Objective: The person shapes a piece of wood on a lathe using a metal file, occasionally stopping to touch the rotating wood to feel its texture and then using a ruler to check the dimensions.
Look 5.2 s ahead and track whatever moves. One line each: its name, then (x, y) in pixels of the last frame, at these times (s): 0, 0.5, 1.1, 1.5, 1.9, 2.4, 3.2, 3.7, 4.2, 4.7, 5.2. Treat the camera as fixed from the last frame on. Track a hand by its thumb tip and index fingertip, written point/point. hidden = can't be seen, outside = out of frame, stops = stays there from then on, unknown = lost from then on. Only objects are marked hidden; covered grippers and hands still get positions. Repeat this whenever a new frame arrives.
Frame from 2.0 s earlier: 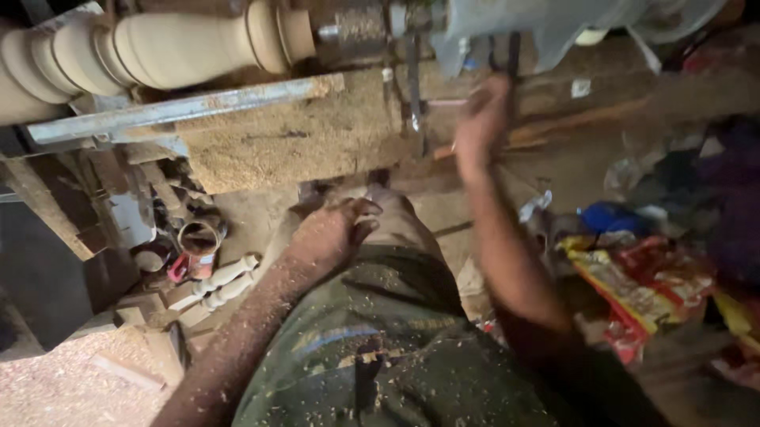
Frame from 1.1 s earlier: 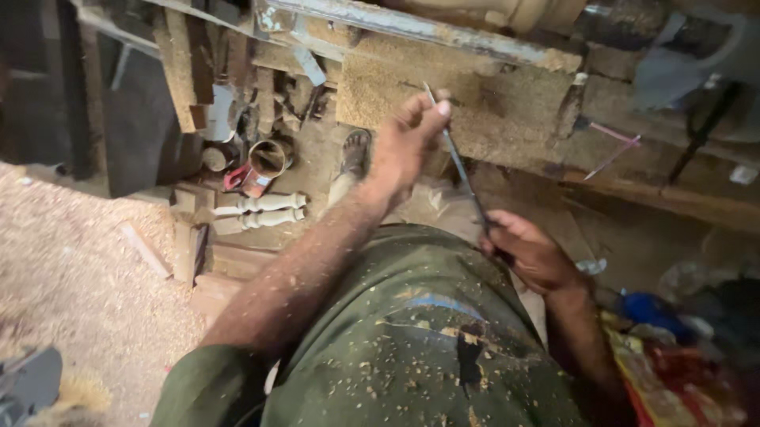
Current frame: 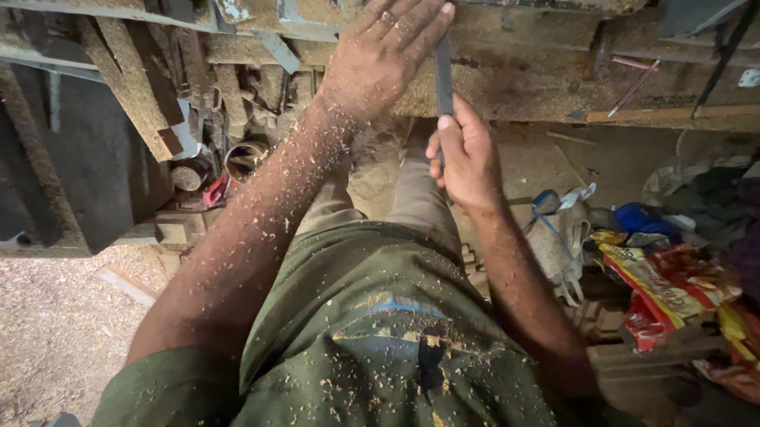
flat metal file: (444, 81) (433, 68) (430, 66) (427, 69) (424, 72) (424, 78) (430, 74) (434, 71) (440, 63) (438, 64) (430, 63)
left hand: (413, 57)/(442, 7) (412, 46)/outside (409, 43)/outside (405, 45)/outside (407, 46)/outside (414, 53)/outside (411, 55)/(438, 2) (412, 52)/outside (404, 49)/outside stops
right hand: (444, 119)/(440, 91) (432, 105)/(428, 73) (427, 108)/(425, 78) (423, 111)/(424, 79) (420, 112)/(419, 84) (419, 115)/(421, 86) (427, 113)/(440, 74) (439, 109)/(447, 71) (451, 101)/(454, 63) (449, 100)/(450, 64) (436, 105)/(443, 69)

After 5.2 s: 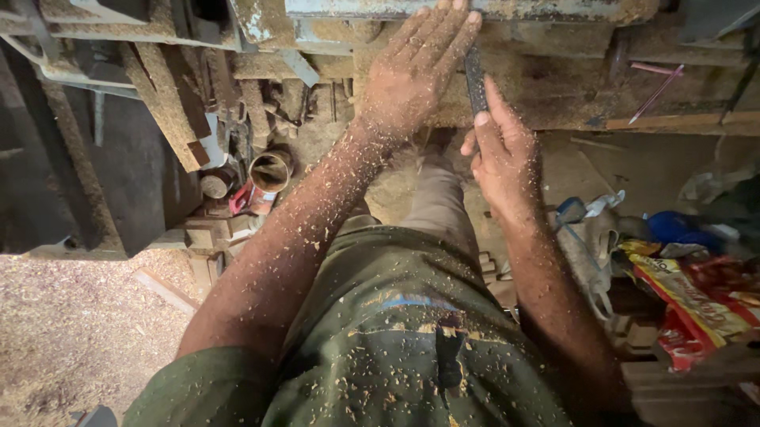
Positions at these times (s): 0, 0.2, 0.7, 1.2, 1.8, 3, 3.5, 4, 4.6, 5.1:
flat metal file: (475, 78) (474, 81) (488, 79) (507, 68) (526, 333) (701, 171) (645, 139) (734, 15) outside outside
left hand: (445, 62)/(473, 12) (444, 66)/(474, 12) (465, 68)/(498, 7) (483, 66)/(522, 0) outside unknown
right hand: (480, 118)/(486, 83) (479, 119)/(485, 83) (491, 117)/(499, 83) (504, 110)/(515, 79) (501, 332)/(506, 317) (668, 206)/(661, 196) (628, 190)/(636, 169) (697, 75)/(732, 39) outside (720, 9)/outside

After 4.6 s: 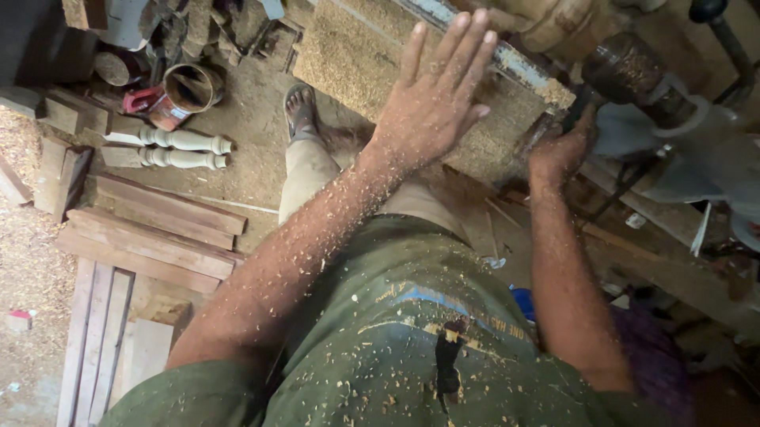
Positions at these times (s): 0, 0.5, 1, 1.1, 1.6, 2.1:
flat metal file: (577, 109) (578, 117) (569, 129) (570, 127) (577, 124) (578, 122)
turned wooden spindle workpiece: (505, 12) outside outside outside outside outside
right hand: (556, 128)/(595, 101) (558, 145)/(588, 123) (543, 162)/(563, 145) (542, 163)/(562, 146) (539, 168)/(556, 150) (540, 173)/(553, 157)

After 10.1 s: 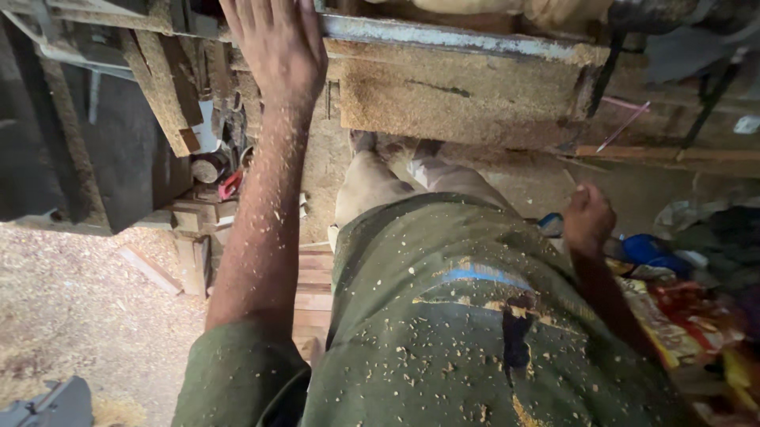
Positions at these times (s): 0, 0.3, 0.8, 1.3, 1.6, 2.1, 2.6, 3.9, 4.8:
left hand: (303, 1)/outside (319, 21)/outside (324, 21)/outside stops
right hand: (581, 187)/(581, 184) (559, 194)/(561, 190) (547, 205)/(548, 201) stops

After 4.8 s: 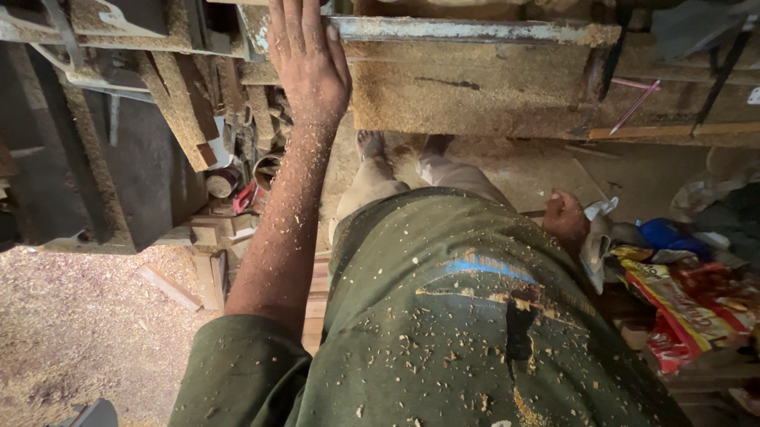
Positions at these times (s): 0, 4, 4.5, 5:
right hand: (555, 195)/(557, 190) (580, 186)/(581, 181) (577, 185)/(576, 181) (570, 182)/(570, 178)

